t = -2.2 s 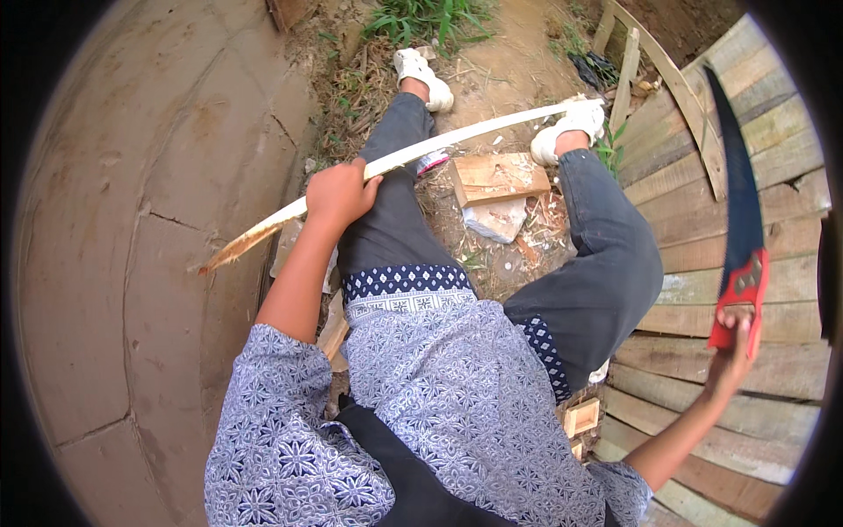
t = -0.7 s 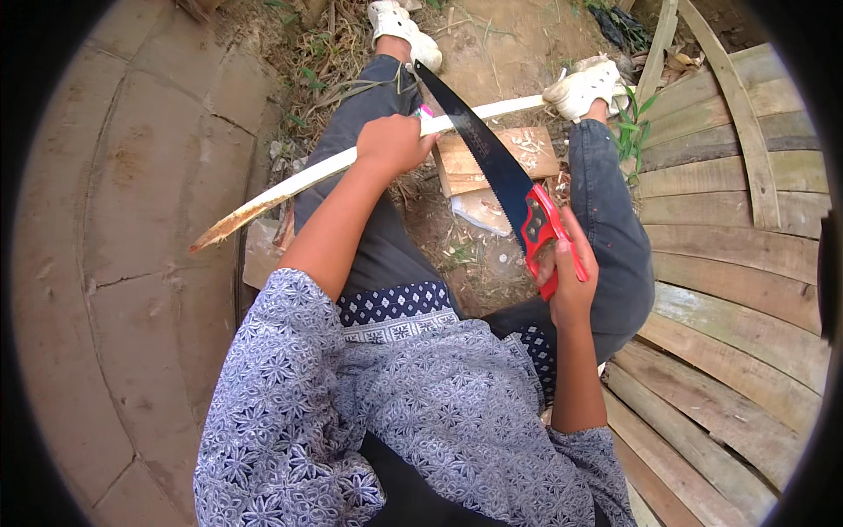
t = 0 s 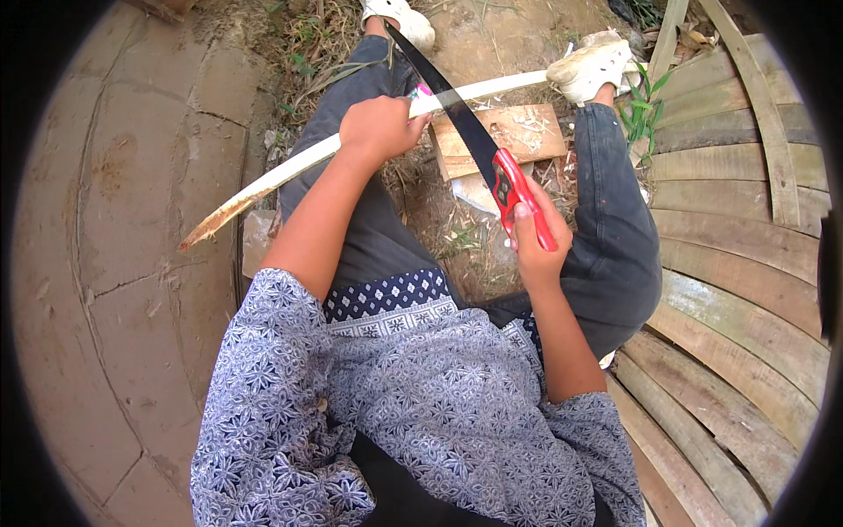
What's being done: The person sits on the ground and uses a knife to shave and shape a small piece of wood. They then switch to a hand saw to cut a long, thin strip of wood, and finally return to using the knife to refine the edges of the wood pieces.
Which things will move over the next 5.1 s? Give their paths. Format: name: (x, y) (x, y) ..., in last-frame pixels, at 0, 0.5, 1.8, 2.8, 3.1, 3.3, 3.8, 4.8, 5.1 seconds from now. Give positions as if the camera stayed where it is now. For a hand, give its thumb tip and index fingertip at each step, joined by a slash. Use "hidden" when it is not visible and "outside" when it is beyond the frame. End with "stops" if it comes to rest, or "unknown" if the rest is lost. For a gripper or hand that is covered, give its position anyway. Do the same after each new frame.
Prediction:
red-handled hand saw: (479, 142) (503, 204) (559, 190) (481, 147) (479, 127) (492, 127) (493, 139) (507, 174) (533, 215)
long thin wood strip: (395, 113) (397, 112) (397, 112) (398, 113) (411, 95) (418, 85) (426, 101) (409, 113) (413, 114)
left hand: (425, 118)/(400, 120) (421, 114)/(394, 117) (425, 116)/(398, 118) (428, 119)/(401, 120) (428, 106)/(399, 103) (439, 100)/(409, 93) (440, 114)/(409, 111) (429, 118)/(396, 120) (433, 121)/(402, 124)
right hand: (516, 206)/(523, 182) (544, 289)/(553, 261) (608, 285)/(609, 252) (513, 210)/(520, 184) (513, 185)/(519, 160) (531, 179)/(536, 152) (527, 200)/(533, 173) (556, 268)/(565, 235) (603, 330)/(604, 296)

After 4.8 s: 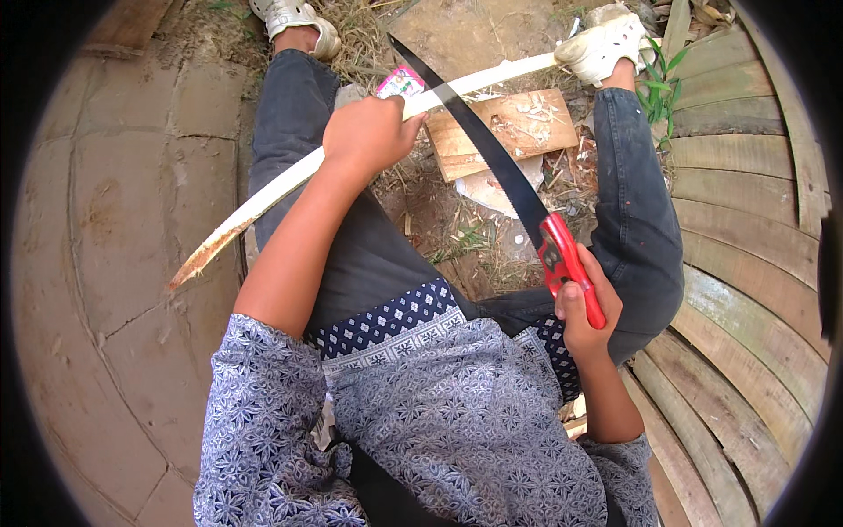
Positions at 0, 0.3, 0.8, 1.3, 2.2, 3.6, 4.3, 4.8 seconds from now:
red-handled hand saw: (511, 178) (542, 221) (445, 81) (475, 126) (463, 103) (530, 195) (530, 192) (480, 132)
left hand: (422, 116)/(386, 120) (426, 119)/(393, 124) (428, 124)/(401, 126) stops
right hand: (566, 286)/(577, 244) (614, 351)/(618, 310) (487, 135)/(495, 107) (528, 205)/(538, 173) (516, 159)/(518, 132) (593, 312)/(600, 270) (593, 310)/(602, 273) (533, 204)/(540, 170)

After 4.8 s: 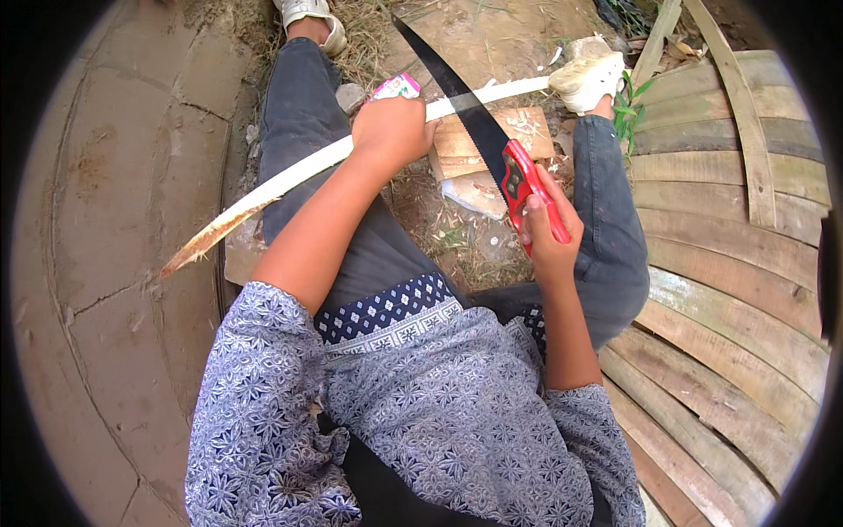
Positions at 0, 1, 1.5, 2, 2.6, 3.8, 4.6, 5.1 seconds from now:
red-handled hand saw: (487, 134) (500, 148) (519, 186) (505, 168) (486, 128) (481, 133) stops
long thin wood strip: (415, 116) (427, 116) (415, 128) (413, 128) (421, 126) stops
left hand: (437, 124)/(410, 123) (436, 129)/(420, 121) (432, 136)/(416, 128) (430, 135)/(412, 129) (431, 134)/(410, 130) (429, 142)/(412, 134) (422, 143)/(413, 138) (437, 140)/(410, 137)
right hand: (529, 198)/(534, 171) (539, 212)/(544, 181) (573, 262)/(575, 232) (559, 242)/(561, 213) (521, 174)/(524, 152) (509, 196)/(518, 166) (522, 190)/(525, 164) (521, 188)/(525, 160)

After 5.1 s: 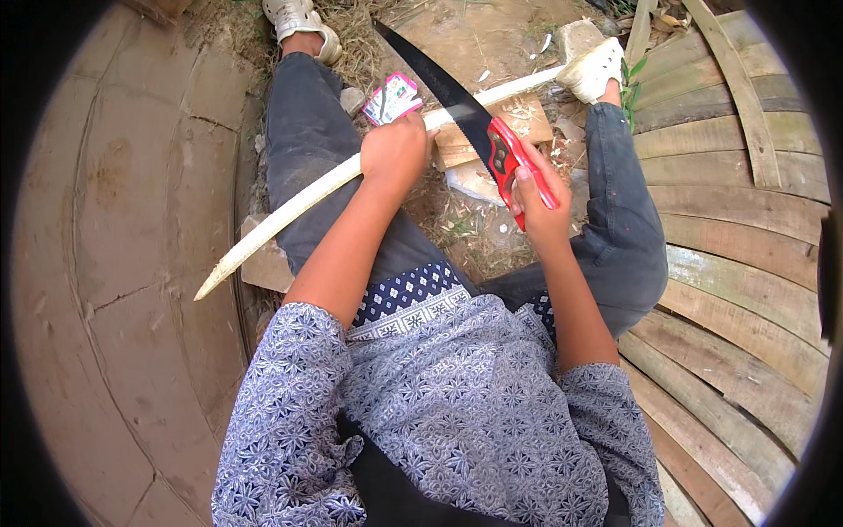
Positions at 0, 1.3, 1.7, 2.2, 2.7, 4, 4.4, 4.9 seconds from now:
red-handled hand saw: (474, 123) (509, 159) (489, 135) (485, 127) (483, 132) (495, 133) (526, 175) (495, 143)
right hand: (517, 170)/(519, 144) (560, 221)/(563, 193) (548, 190)/(548, 166) (547, 169)/(544, 149) (540, 186)/(541, 160) (552, 186)/(550, 164) (597, 258)/(593, 228) (548, 201)/(549, 174)

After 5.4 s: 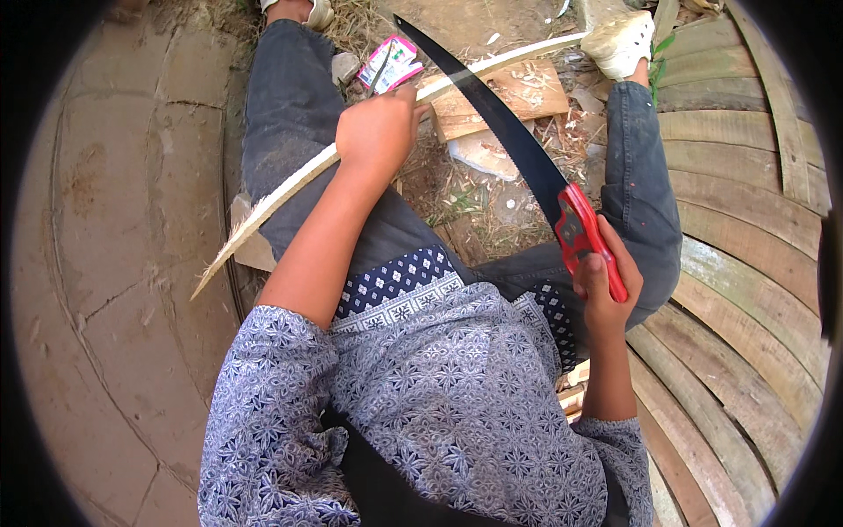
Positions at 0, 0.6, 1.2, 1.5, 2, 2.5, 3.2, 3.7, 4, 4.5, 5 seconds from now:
red-handled hand saw: (527, 155) (511, 117) (482, 85) (473, 88) (482, 95) (525, 160) (523, 155) (526, 146) (525, 153) (519, 170) (549, 155)
long thin wood strip: (414, 99) (419, 96) (411, 98) (414, 94) (417, 97) (424, 106) (423, 104) (425, 105) (423, 105) (425, 106) (431, 113)
left hand: (423, 108)/(400, 105) (422, 112)/(400, 108) (426, 109)/(407, 101) (418, 107)/(401, 104) (439, 107)/(424, 111) (429, 113)/(415, 112) (415, 115)/(411, 111) (411, 116)/(409, 111) (412, 115)/(408, 110) (411, 117)/(410, 110) (417, 119)/(415, 115)
right hand: (587, 250)/(592, 216) (574, 189)/(574, 159) (545, 142)/(546, 115) (529, 136)/(535, 110) (536, 154)/(541, 127) (588, 242)/(589, 212) (598, 234)/(599, 203) (602, 230)/(604, 197) (599, 233)/(601, 202) (576, 247)/(584, 211) (619, 227)/(620, 191)

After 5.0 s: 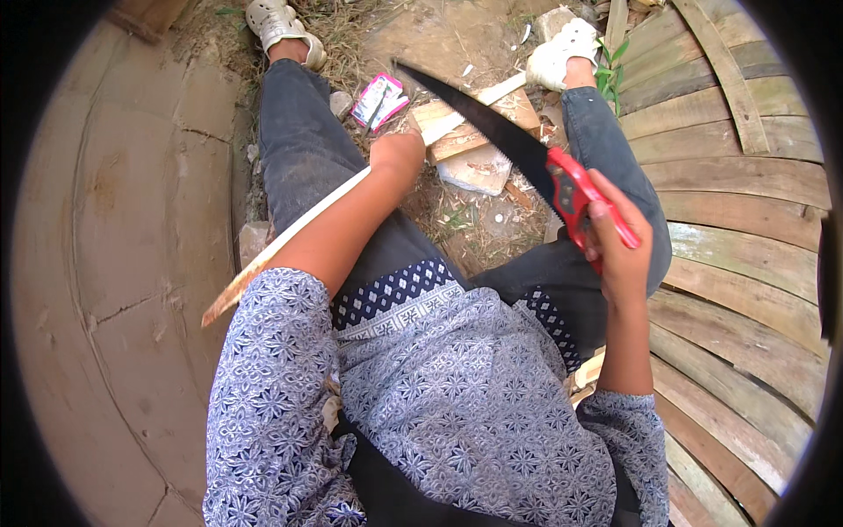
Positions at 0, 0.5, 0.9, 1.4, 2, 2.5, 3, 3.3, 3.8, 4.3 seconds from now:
red-handled hand saw: (523, 153) (710, 171) (714, 288) (579, 326) (520, 369) (552, 380) hidden hidden hidden hidden
long thin wood strip: (419, 141) (503, 87) (503, 87) (503, 87) (503, 87) (503, 87) (503, 87) (522, 68) (415, 69) (285, 235)
shorter pointed wood piece: hidden (313, 37) (251, 54) (442, 3) (469, 34) (480, 95) (539, 134) (556, 180) (532, 179) (550, 168)
left hand: (407, 147)/(404, 144) (399, 131)/(400, 122) (372, 122)/(367, 109) outside outside (484, 28)/outside (480, 78)/(457, 42) (454, 120)/(438, 106) (281, 237)/(285, 233) (317, 389)/(306, 382)
right hand: (592, 204)/(589, 177) (724, 255)/(718, 226) (699, 371)/(701, 345) (590, 373)/(580, 360) (536, 383)/(532, 386) (702, 349)/(697, 340) (513, 159)/(512, 154) (552, 166)/(546, 168) (547, 163)/(533, 162) (553, 147)/(548, 149)

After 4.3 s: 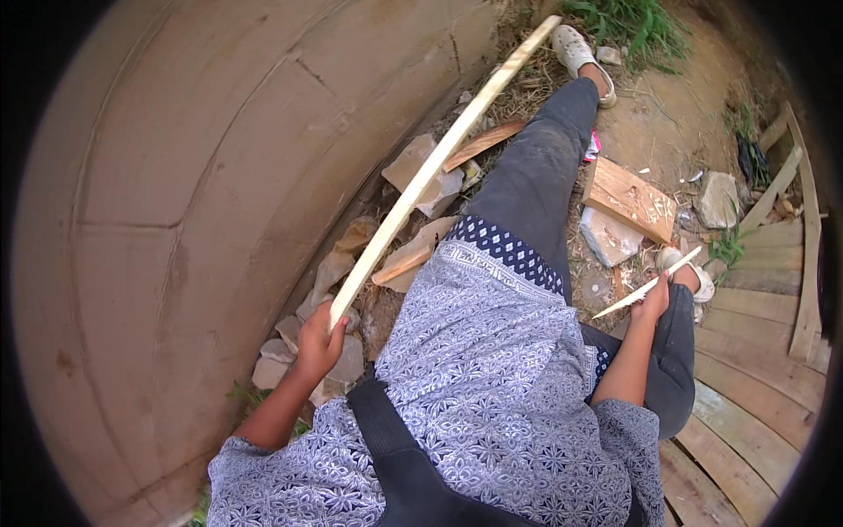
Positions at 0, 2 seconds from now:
shorter pointed wood piece: (649, 285) (762, 339)
left hand: (343, 318)/(338, 304) (488, 237)/(494, 220)
right hand: (664, 269)/(656, 269) (759, 258)/(761, 240)

